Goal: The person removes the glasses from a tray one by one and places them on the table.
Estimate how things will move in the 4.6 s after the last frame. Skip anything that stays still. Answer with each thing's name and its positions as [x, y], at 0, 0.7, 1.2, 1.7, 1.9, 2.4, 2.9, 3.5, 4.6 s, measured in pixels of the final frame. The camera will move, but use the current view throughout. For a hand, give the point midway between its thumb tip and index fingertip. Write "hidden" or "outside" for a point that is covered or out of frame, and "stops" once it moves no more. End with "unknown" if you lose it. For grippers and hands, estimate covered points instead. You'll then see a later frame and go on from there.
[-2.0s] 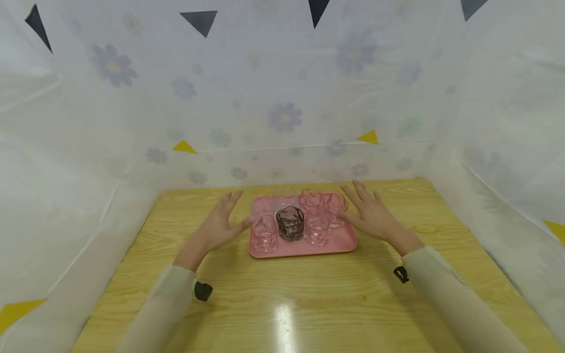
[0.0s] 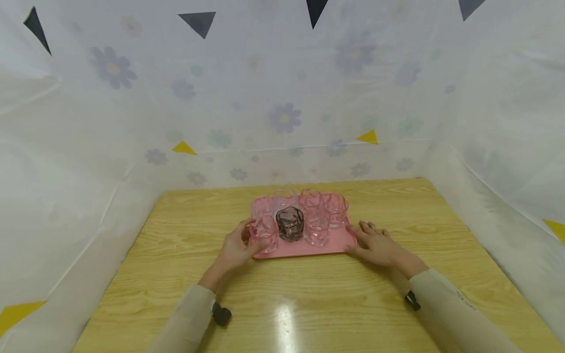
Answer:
pink-tinted glass: [263, 234] [263, 235] [249, 228] [206, 214] [190, 207] [169, 205] [160, 210] stops
left hand: [264, 231] [266, 231] [250, 225] [206, 212] [189, 207] [169, 202] [161, 207] [162, 211] [154, 195]

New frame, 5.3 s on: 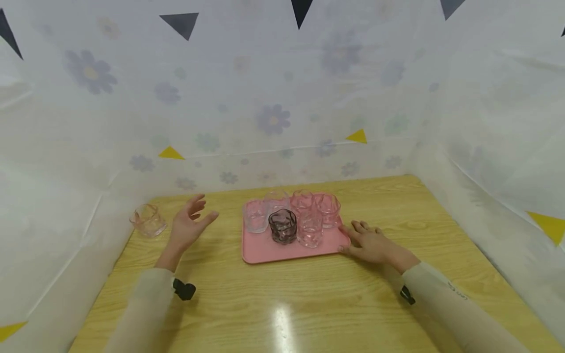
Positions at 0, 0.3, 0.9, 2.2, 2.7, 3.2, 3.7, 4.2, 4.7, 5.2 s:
clear glass: [255, 217] [255, 217] [255, 217] [255, 217] [253, 215] [233, 211] [207, 214] [186, 219] [180, 222] [177, 223]
left hand: [213, 203] [231, 207] [252, 209] [261, 209] [258, 209] [238, 202] [211, 205] [188, 211] [182, 218] [180, 221]

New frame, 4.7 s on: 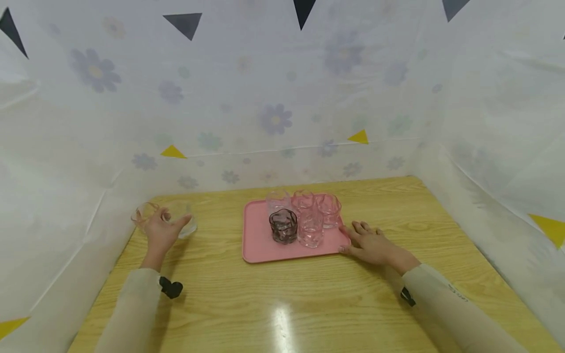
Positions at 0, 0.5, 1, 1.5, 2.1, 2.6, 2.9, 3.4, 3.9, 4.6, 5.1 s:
left hand: [183, 216] [181, 220] [181, 218] [181, 213] [177, 202] [213, 202] [238, 209] [263, 220] [279, 224] [284, 224] [285, 224]

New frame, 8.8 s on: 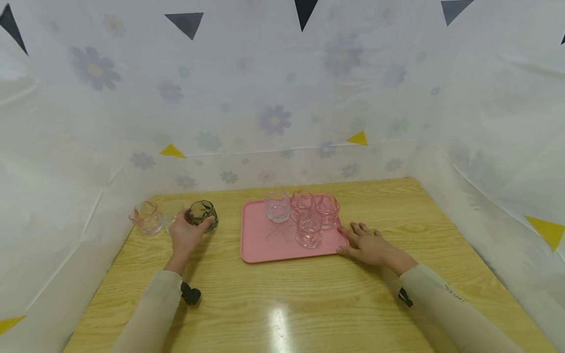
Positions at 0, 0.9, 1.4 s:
left hand: [203, 212] [201, 206] [219, 202]

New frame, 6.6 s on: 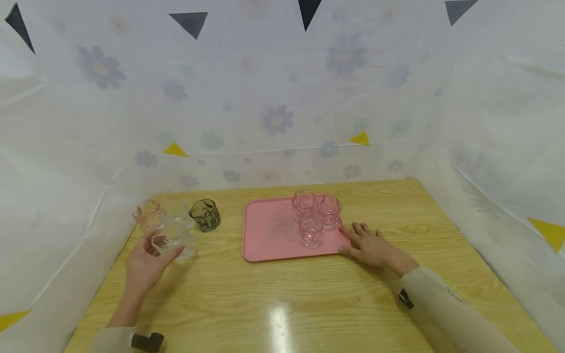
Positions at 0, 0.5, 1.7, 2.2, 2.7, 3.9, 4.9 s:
clear glass: [174, 243] [149, 247] [135, 246] stops
left hand: [175, 237] [148, 241] [133, 241] [130, 234] [158, 222] [268, 221] [304, 222]

